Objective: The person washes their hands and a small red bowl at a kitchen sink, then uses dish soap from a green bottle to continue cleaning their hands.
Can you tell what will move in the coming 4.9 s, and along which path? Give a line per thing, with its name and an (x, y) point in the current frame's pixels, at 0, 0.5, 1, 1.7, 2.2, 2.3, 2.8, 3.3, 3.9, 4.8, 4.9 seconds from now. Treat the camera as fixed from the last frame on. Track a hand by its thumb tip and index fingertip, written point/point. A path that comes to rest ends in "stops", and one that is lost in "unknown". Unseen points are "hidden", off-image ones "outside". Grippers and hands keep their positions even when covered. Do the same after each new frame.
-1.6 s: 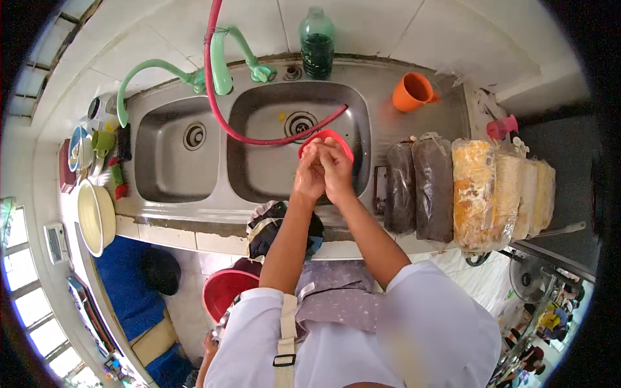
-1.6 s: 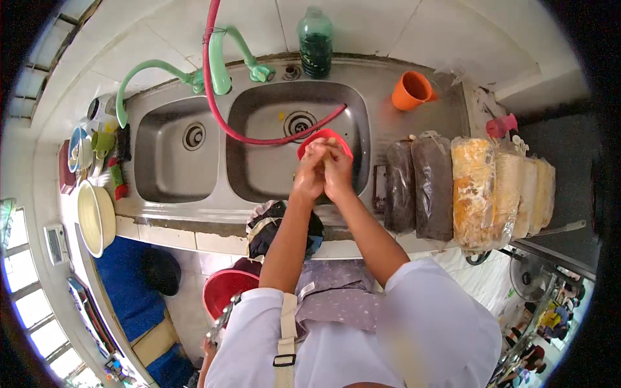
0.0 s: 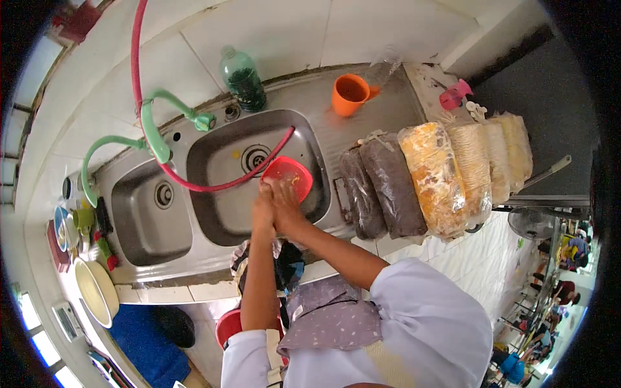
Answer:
left hand: (271, 186)/(276, 184) (255, 175)/(269, 170) (273, 175)/(279, 178) (254, 183)/(260, 175) (271, 176)/(280, 170) (270, 175)/(279, 169) (262, 169)/(273, 164) (263, 166)/(274, 163) (243, 193)/(245, 203) (235, 197)/(248, 189) (247, 201)/(266, 186)
right hand: (267, 199)/(268, 183) (267, 170)/(255, 169) (256, 179)/(242, 180) (270, 177)/(260, 186) (275, 192)/(261, 187) (271, 196)/(257, 190) (254, 203)/(241, 196) (270, 201)/(259, 195) (265, 235)/(260, 220) (247, 251)/(236, 219) (247, 245)/(234, 215)

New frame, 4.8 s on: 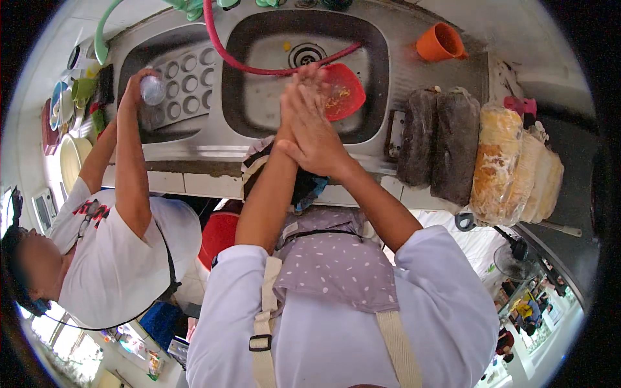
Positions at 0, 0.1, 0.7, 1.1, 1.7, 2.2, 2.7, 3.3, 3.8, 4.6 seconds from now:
left hand: (286, 77)/(305, 74) (302, 83)/(331, 77) (290, 83)/(315, 78) (300, 101)/(313, 98) (301, 100)/(307, 98) (298, 97)/(303, 98) (296, 89)/(289, 84) (296, 95)/(306, 99) (314, 88)/(316, 82) (296, 96)/(302, 93)
right hand: (283, 136)/(287, 95) (283, 130)/(284, 91) (294, 113)/(306, 86) (333, 76)/(336, 78) (319, 91)/(317, 93) (304, 86)/(295, 94) (288, 92)/(291, 91) (323, 83)/(326, 83) (310, 77)/(306, 73) (332, 86)/(339, 81)

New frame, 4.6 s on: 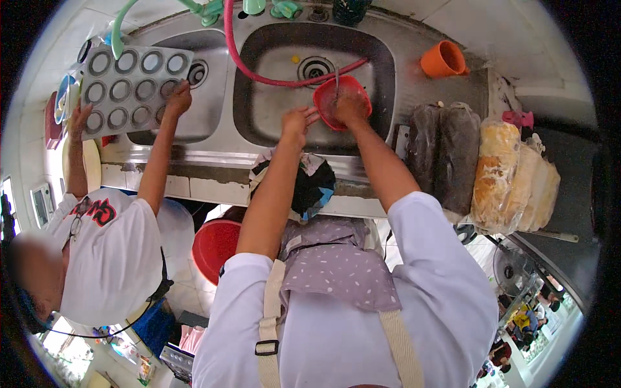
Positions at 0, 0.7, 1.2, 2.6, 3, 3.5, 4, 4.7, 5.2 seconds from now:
left hand: (302, 109)/(307, 106) (310, 102)/(323, 101) (300, 106)/(308, 107) (307, 103)/(311, 109) (300, 95)/(314, 83) (327, 94)/(319, 95) (301, 102)/(301, 102) (296, 90)/(313, 86) (298, 107)/(309, 107)
right hand: (336, 100)/(343, 96) (309, 105)/(310, 103) (321, 95)/(317, 104) (331, 103)/(330, 107) (334, 70)/(316, 70) (307, 85)/(309, 73) (333, 102)/(332, 100) (303, 100)/(296, 96) (323, 106)/(328, 110)

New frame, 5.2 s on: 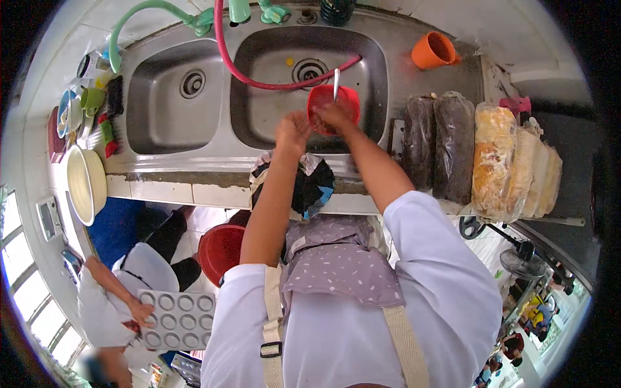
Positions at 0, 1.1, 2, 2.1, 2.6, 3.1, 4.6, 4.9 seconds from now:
left hand: (291, 111)/(302, 110) (314, 94)/(315, 97) (281, 96)/(293, 92) (280, 91)/(294, 99) (290, 88)/(295, 87) (229, 118)/(250, 103) (247, 277)/(249, 264) (266, 289)/(262, 287)
right hand: (316, 108)/(321, 111) (305, 118)/(301, 112) (290, 104)/(278, 102) (294, 107)/(282, 107) (298, 116)/(286, 107) (341, 87)/(313, 90) (239, 229)/(228, 232) (247, 268)/(244, 259)

